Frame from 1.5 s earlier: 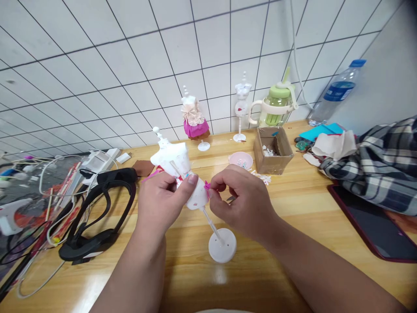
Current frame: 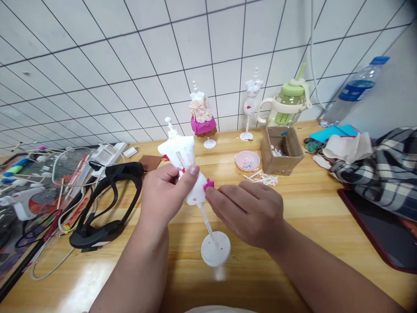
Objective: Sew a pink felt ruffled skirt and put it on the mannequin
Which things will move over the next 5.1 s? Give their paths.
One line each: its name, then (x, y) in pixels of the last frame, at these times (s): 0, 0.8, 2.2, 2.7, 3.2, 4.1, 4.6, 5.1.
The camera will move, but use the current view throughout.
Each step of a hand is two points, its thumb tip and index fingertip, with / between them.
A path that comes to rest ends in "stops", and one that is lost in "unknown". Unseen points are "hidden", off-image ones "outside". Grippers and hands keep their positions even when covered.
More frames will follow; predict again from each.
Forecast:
white mannequin with short pink ruffled skirt: (190, 177) (185, 171) (183, 172) (190, 139) (193, 133) (229, 157) (226, 158) (224, 150)
left hand: (196, 167)/(189, 187) (188, 164)/(182, 183) (185, 191)/(178, 159) (181, 157)/(174, 149) (201, 169)/(182, 147) (180, 164)/(177, 155) (192, 190)/(195, 189) (189, 184)/(192, 182)
right hand: (214, 201)/(210, 195) (211, 196)/(221, 190) (217, 191)/(211, 200) (219, 181)/(215, 181) (214, 186)/(208, 187) (219, 181)/(216, 180) (226, 175)/(223, 175) (225, 170)/(220, 172)

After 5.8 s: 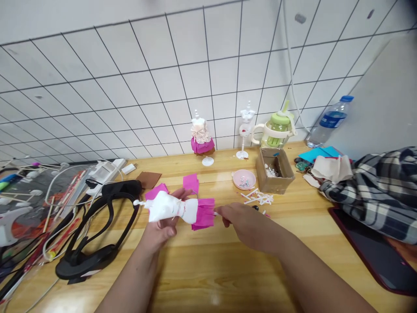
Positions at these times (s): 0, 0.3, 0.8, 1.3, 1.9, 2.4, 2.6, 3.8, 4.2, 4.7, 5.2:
white mannequin with short pink ruffled skirt: (184, 210) (185, 220) (180, 221) (185, 223) (188, 225) (191, 224) (191, 225) (200, 233) (190, 230) (196, 233) (183, 221)
left hand: (174, 228)/(182, 192) (191, 232)/(189, 208) (186, 228)/(177, 208) (191, 231)/(183, 212) (193, 231)/(188, 212) (197, 231)/(192, 213) (195, 231)/(192, 212) (196, 245)/(205, 231) (197, 236)/(193, 216) (199, 243)/(201, 226) (188, 230)/(180, 203)
right hand: (240, 224)/(220, 223) (242, 222)/(220, 220) (219, 214)/(214, 212) (212, 216)/(212, 212) (212, 219)/(213, 219) (215, 210)/(216, 205) (215, 212)/(216, 210) (227, 208)/(220, 204) (227, 209)/(219, 202) (219, 214)/(221, 220) (228, 204)/(223, 202)

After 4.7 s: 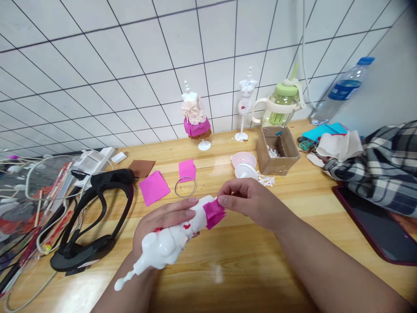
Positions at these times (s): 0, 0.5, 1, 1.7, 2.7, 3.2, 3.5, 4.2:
white mannequin with short pink ruffled skirt: (189, 225) (173, 211) (211, 161) (220, 154) (223, 153) stops
pink felt strip: (187, 170) (187, 170) (187, 170) (196, 180) (226, 228) (217, 220) stops
wide pink felt sheet: (154, 187) (154, 187) (154, 187) (164, 184) (166, 188) stops
thin tape ring: (185, 187) (185, 187) (185, 187) (195, 200) (169, 197) stops
left hand: (195, 232)/(196, 215) (182, 220)/(171, 191) (182, 191)/(182, 180) (185, 192)/(192, 186) (225, 226)/(226, 208) (190, 208)/(194, 213) (212, 217)/(211, 206) (208, 214)/(207, 210)
right hand: (216, 201)/(219, 206) (227, 189)/(221, 187) (218, 189)/(215, 193) (227, 185)/(224, 174) (220, 217)/(218, 215) (234, 210)/(227, 202) (231, 211)/(228, 209) (232, 210)/(229, 210)

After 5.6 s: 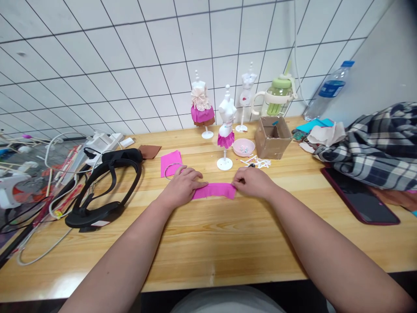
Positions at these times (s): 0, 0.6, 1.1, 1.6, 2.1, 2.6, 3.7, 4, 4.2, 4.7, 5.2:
pink felt strip: (213, 190) (215, 193) (212, 198) (216, 200) (213, 199) (212, 203) (219, 193) (220, 197) (218, 195) (225, 193) (217, 192)
left hand: (199, 186)/(209, 185) (210, 182)/(211, 181) (216, 187)/(219, 186) (217, 191)/(217, 192) (214, 191)/(214, 190) (215, 196)/(215, 197) (206, 190)/(200, 198) (203, 190)/(201, 191) (210, 188)/(209, 174) (227, 210)/(222, 185) (212, 204)/(205, 182)
right hand: (234, 183)/(236, 187) (229, 186)/(230, 185) (224, 190)/(222, 190) (224, 187)/(225, 191) (230, 176)/(229, 180) (218, 197)/(214, 189) (232, 183)/(231, 185) (228, 187)/(228, 191) (227, 186)/(226, 190) (230, 185)/(230, 186) (229, 186)/(231, 186)

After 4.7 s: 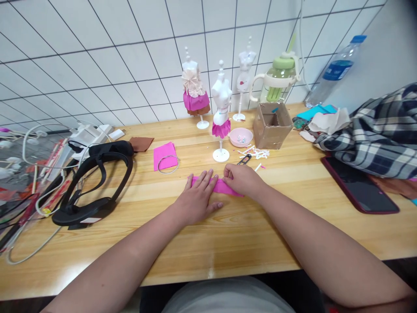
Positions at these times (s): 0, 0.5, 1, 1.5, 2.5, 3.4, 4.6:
pink felt strip: (220, 186) (213, 186) (215, 190) (209, 186) (210, 182) (220, 193) (223, 192)
black thread snips: (244, 160) (244, 160) (244, 160) (244, 160) (242, 164) (226, 171) (225, 162)
left hand: (223, 203)/(218, 177) (208, 197)/(199, 175) (208, 195)/(200, 167) (210, 194)/(210, 173) (212, 204)/(217, 193) (208, 195)/(219, 192) (208, 207)/(225, 199)
right hand: (226, 178)/(226, 178) (225, 178)/(226, 179) (227, 180)/(223, 176) (225, 184)/(224, 183) (245, 166)/(243, 164) (231, 173)/(229, 175) (230, 161)/(227, 161)

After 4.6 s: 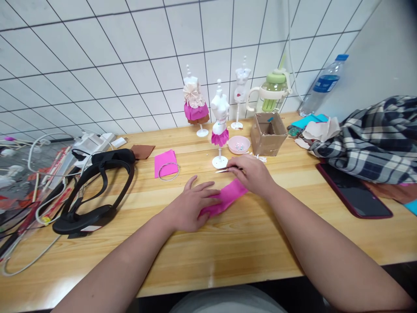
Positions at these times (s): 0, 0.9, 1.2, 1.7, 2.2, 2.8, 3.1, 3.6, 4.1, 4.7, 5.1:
pink felt strip: (223, 198) (219, 199) (212, 193) (209, 189) (218, 186) stops
thin tape ring: (169, 171) (169, 171) (169, 171) (169, 171) (169, 171) (202, 173) (203, 174) (205, 175) (206, 174) (206, 177) (211, 180)
black thread snips: (225, 170) (219, 186) (216, 188) (218, 184) (216, 181) stops
left hand: (208, 214)/(225, 205) (211, 207)/(203, 207) (208, 200)/(201, 199) (205, 192)/(196, 194) (170, 177)/(171, 175) (205, 190)/(208, 190) (202, 190)/(212, 189) (200, 191)/(212, 188) (202, 191)/(215, 187) (205, 191)/(214, 188) (205, 197)/(212, 200)
right hand: (230, 168)/(226, 168) (221, 185)/(218, 187) (218, 183)/(220, 182) (230, 190)/(230, 187) (232, 176)/(234, 179) (208, 192)/(205, 167) (212, 188)/(212, 167) (212, 188)/(219, 174) (212, 190)/(218, 174) (213, 192)/(217, 179) (220, 179)/(211, 172)

